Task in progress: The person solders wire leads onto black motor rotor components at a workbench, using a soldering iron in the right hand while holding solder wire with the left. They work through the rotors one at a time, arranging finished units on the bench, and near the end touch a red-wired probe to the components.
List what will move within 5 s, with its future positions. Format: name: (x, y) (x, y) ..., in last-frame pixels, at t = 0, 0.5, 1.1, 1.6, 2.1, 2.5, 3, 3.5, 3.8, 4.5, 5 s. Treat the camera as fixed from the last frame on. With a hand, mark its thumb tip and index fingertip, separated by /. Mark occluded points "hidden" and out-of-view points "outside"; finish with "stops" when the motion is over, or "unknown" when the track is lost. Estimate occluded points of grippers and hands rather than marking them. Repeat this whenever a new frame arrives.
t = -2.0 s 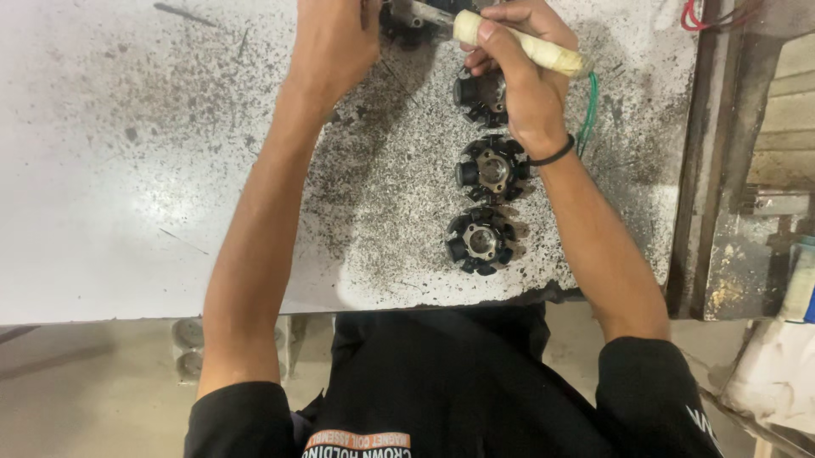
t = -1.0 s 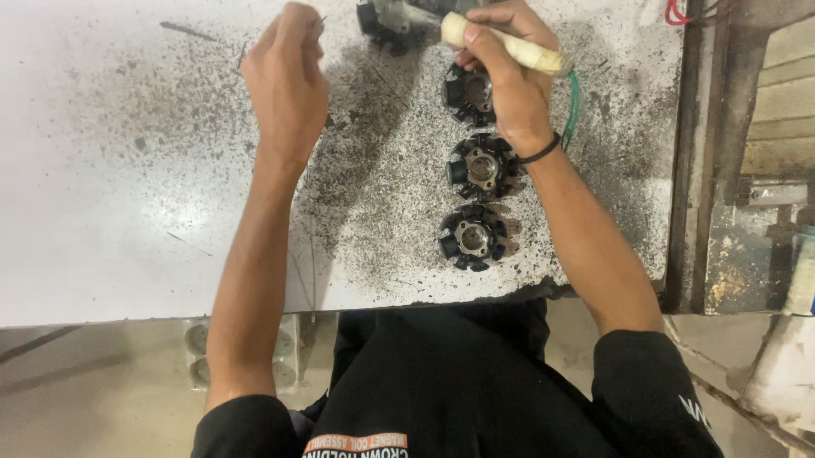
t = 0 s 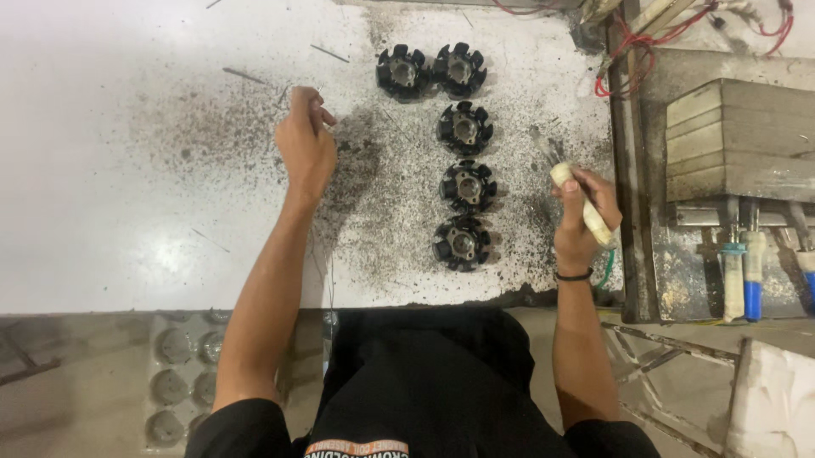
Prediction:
cream-handled soldering iron with green cord: (570, 187) (577, 186) (576, 185) (497, 168) (483, 156) (474, 157) (469, 157) stops
thin solder wire: (330, 254) (313, 274) (316, 265) (319, 257) (341, 238) (319, 250) (320, 249) (336, 253) (342, 261) (343, 265) (344, 257)
black motor rotor: hidden outside (201, 108) (395, 145) (403, 126) stops
left hand: (311, 103)/(319, 100) (249, 103)/(251, 89) (236, 120)/(215, 103) (401, 184)/(390, 128) (405, 167)/(397, 111) (380, 141)/(389, 131) (382, 137)/(390, 133) (385, 137)/(391, 134) (386, 139)/(391, 133) (378, 139)/(389, 130) (384, 132)/(388, 128)
right hand: (573, 181)/(575, 170) (579, 174)/(576, 163) (577, 177)/(578, 166) (506, 165)/(501, 153) (486, 149)/(480, 142) (475, 151)/(469, 144) (472, 152)/(466, 146) stops

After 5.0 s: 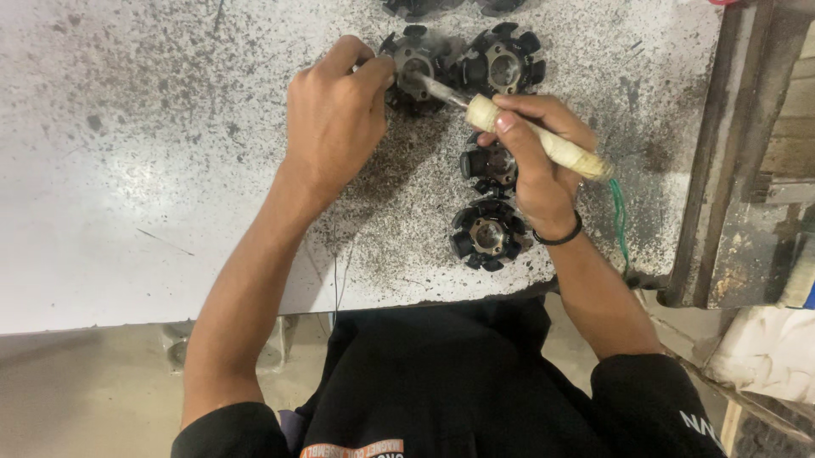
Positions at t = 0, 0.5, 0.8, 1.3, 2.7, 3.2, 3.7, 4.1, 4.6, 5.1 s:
cream-handled soldering iron with green cord: (503, 123) (553, 131) (685, 271) (769, 321) (777, 242) stops
soldering iron with teal collar: outside outside outside outside (794, 223) (644, 334) (603, 268) (592, 321) (581, 321) (565, 327)
thin solder wire: (335, 254) (325, 243) (426, 401) (503, 440) (430, 332) (454, 339) (457, 314) (442, 261) (444, 265) (464, 259)
left hand: (381, 72)/(388, 66) (317, 63)/(340, 73) outside outside (542, 308)/(553, 303) (600, 352)/(608, 349) (606, 327)/(626, 322) (445, 272)/(471, 256) (448, 273)/(460, 258) (455, 281)/(468, 261)
right hand: (506, 120)/(499, 105) (574, 133)/(564, 114) (705, 279)/(717, 258) (794, 360)/(767, 318) (781, 264)/(810, 261) (637, 359)/(670, 365) (572, 362)/(616, 303) (615, 339)/(603, 300) (597, 332)/(591, 295) (572, 342)/(575, 310)

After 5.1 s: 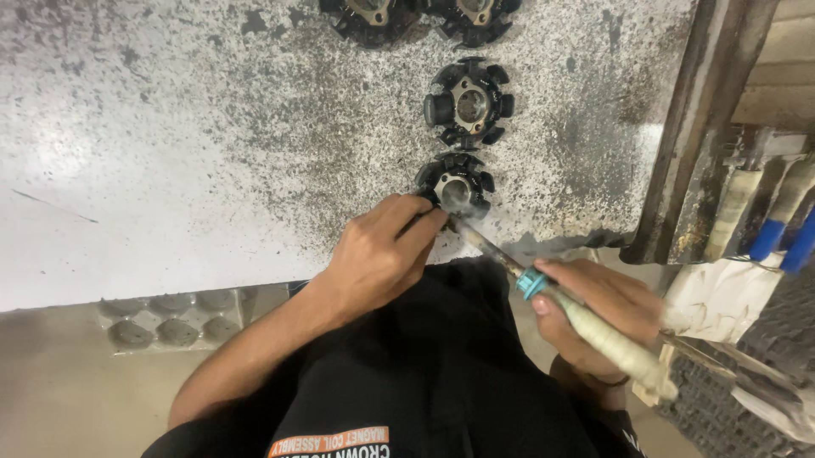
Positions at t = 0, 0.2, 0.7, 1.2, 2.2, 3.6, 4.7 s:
soldering iron with teal collar: (535, 285) (587, 247) (559, 202) (555, 203) (584, 141) outside outside
thin solder wire: (430, 216) (410, 242) (296, 279) (320, 270) (278, 274) (292, 144) (283, 154)
left hand: (420, 241)/(434, 218) (393, 235)/(401, 219) (403, 142)/(430, 127) (413, 134)/(434, 121) (407, 26)/(431, 24) outside outside
right hand: (542, 299)/(545, 267) (610, 259)/(601, 234) (581, 209)/(577, 179) (569, 207)/(571, 176) (611, 146)/(600, 116) outside outside

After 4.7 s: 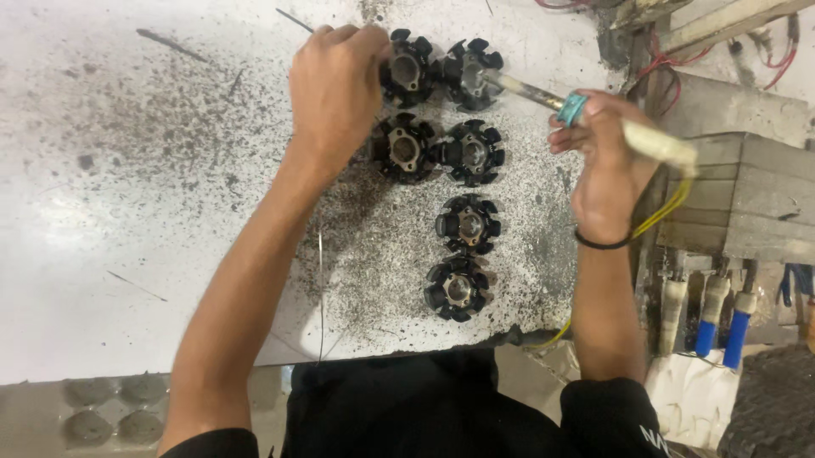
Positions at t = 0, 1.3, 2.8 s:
soldering iron with teal collar: (576, 111) (494, 176) (554, 241)
thin solder wire: (321, 254) (309, 309) (289, 312)
left hand: (375, 52)/(389, 51) (349, 146)/(368, 133) (339, 140)/(351, 133)
right hand: (589, 100)/(578, 91) (510, 174)/(507, 151) (575, 262)/(563, 218)

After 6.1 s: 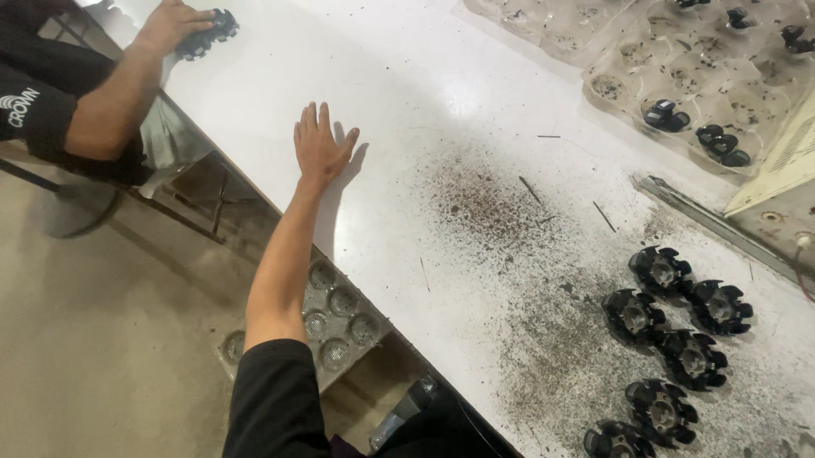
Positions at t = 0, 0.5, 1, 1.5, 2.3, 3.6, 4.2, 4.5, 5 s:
thin solder wire: hidden hidden outside outside outside (505, 415) (578, 360) (573, 369) hidden
black motor rotor: (222, 24) (222, 24) (222, 24) (707, 235) (611, 373) stops
black motor rotor: hidden (342, 75) (565, 184) (582, 194) (581, 193) (570, 416) stops
black motor rotor: (191, 45) (191, 45) (524, 177) (569, 305) stops
left hand: (365, 121)/(324, 85) (414, 110)/(375, 67) (592, 204)/(610, 175) (702, 254)/(680, 234) (589, 234)/(583, 195) (604, 423)/(617, 422) (556, 367)/(585, 359) (566, 373)/(582, 368) (570, 384)/(586, 381)

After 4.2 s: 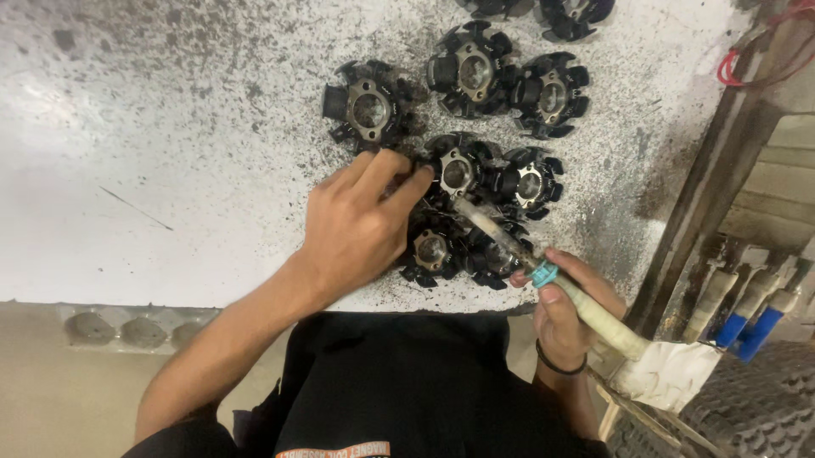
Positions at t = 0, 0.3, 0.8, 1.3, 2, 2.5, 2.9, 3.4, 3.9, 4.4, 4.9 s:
soldering iron with teal collar: (545, 275) (543, 272) (526, 264) (565, 281) (503, 354) (514, 336) (509, 232) (471, 199) (450, 177) (526, 323) (512, 336)
thin solder wire: (414, 178) (414, 191) hidden hidden (294, 311) (267, 298) (241, 287) (253, 292) (260, 290) (261, 308) (294, 310)
left hand: (394, 202)/(422, 174) (408, 199)/(424, 185) (419, 204)/(434, 193) (387, 263)/(402, 246) (394, 296)/(409, 272) (383, 291)/(400, 271) (318, 120)/(347, 105) (324, 143)/(342, 128) (345, 142)/(352, 128) (365, 287)/(388, 252) (385, 288)/(402, 267)
right hand: (555, 288)/(557, 252) (550, 288)/(552, 254) (528, 277)/(541, 239) (581, 303)/(579, 266) (503, 360)/(514, 329) (523, 347)/(528, 316) (524, 254)/(527, 209) (481, 209)/(483, 169) (459, 186)/(462, 147) (538, 341)/(533, 300) (515, 347)/(516, 307)

